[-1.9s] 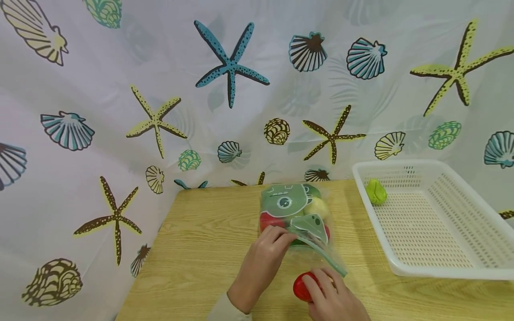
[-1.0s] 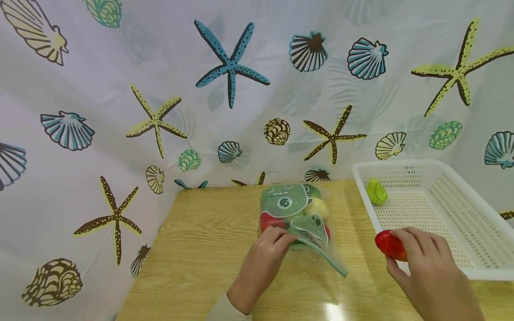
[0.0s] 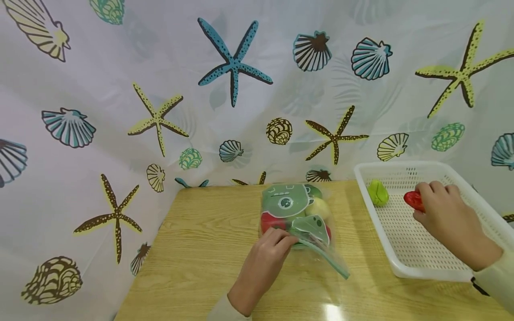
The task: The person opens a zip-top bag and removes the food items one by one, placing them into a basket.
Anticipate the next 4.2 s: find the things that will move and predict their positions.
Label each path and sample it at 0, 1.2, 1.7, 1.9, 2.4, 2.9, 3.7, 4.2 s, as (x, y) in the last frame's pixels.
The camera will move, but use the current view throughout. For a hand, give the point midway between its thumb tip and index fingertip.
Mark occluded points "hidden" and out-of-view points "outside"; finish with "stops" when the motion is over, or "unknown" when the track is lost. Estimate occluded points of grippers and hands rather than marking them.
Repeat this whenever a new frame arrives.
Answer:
red-orange toy fruit: (417, 202) (402, 194) (395, 196) (393, 197) (391, 198) (395, 198) (399, 198) (400, 197)
right hand: (410, 201) (398, 194) (393, 194) (391, 195) (389, 196) (389, 199) (388, 201) (386, 203)

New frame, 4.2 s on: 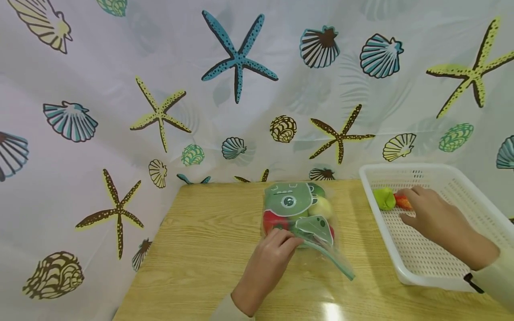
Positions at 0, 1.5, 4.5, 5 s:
right hand: (392, 206) (353, 281) unknown

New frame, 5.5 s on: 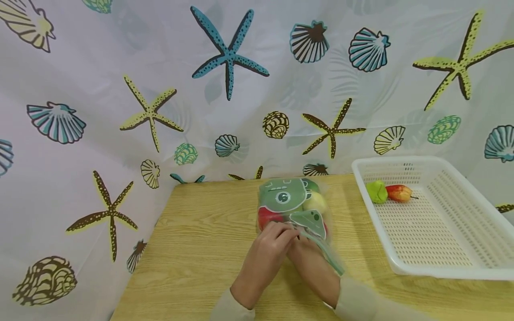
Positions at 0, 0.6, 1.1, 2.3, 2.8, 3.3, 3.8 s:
dark green toy avocado: hidden (297, 249) (298, 261) (368, 296) (416, 272) (433, 232) (428, 209)

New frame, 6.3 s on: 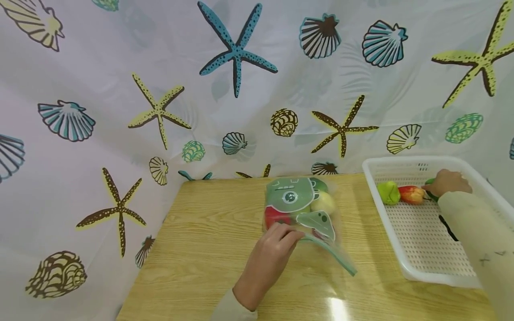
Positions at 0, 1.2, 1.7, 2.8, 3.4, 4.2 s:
right hand: (425, 186) (421, 179) (421, 185) (397, 227) (379, 265) (313, 277)

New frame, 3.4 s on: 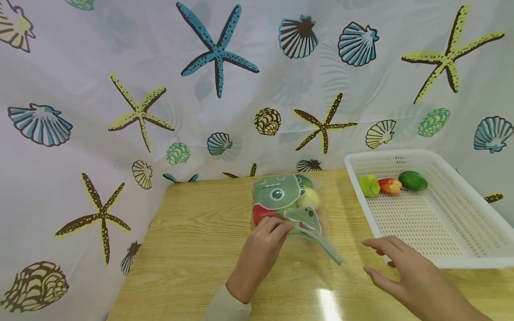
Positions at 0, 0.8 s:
right hand: (360, 253) (299, 268)

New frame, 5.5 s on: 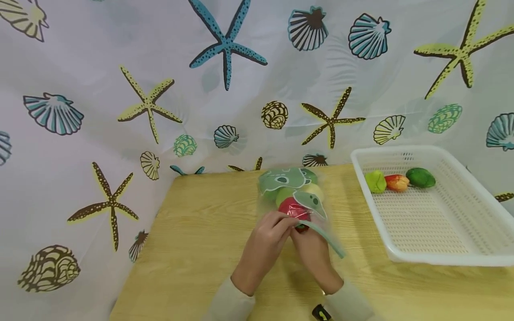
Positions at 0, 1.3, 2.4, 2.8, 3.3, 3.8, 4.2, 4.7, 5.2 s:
red bell pepper: hidden (301, 255) (351, 288) (399, 277) (439, 245) (433, 216) (420, 199) (402, 192) hidden

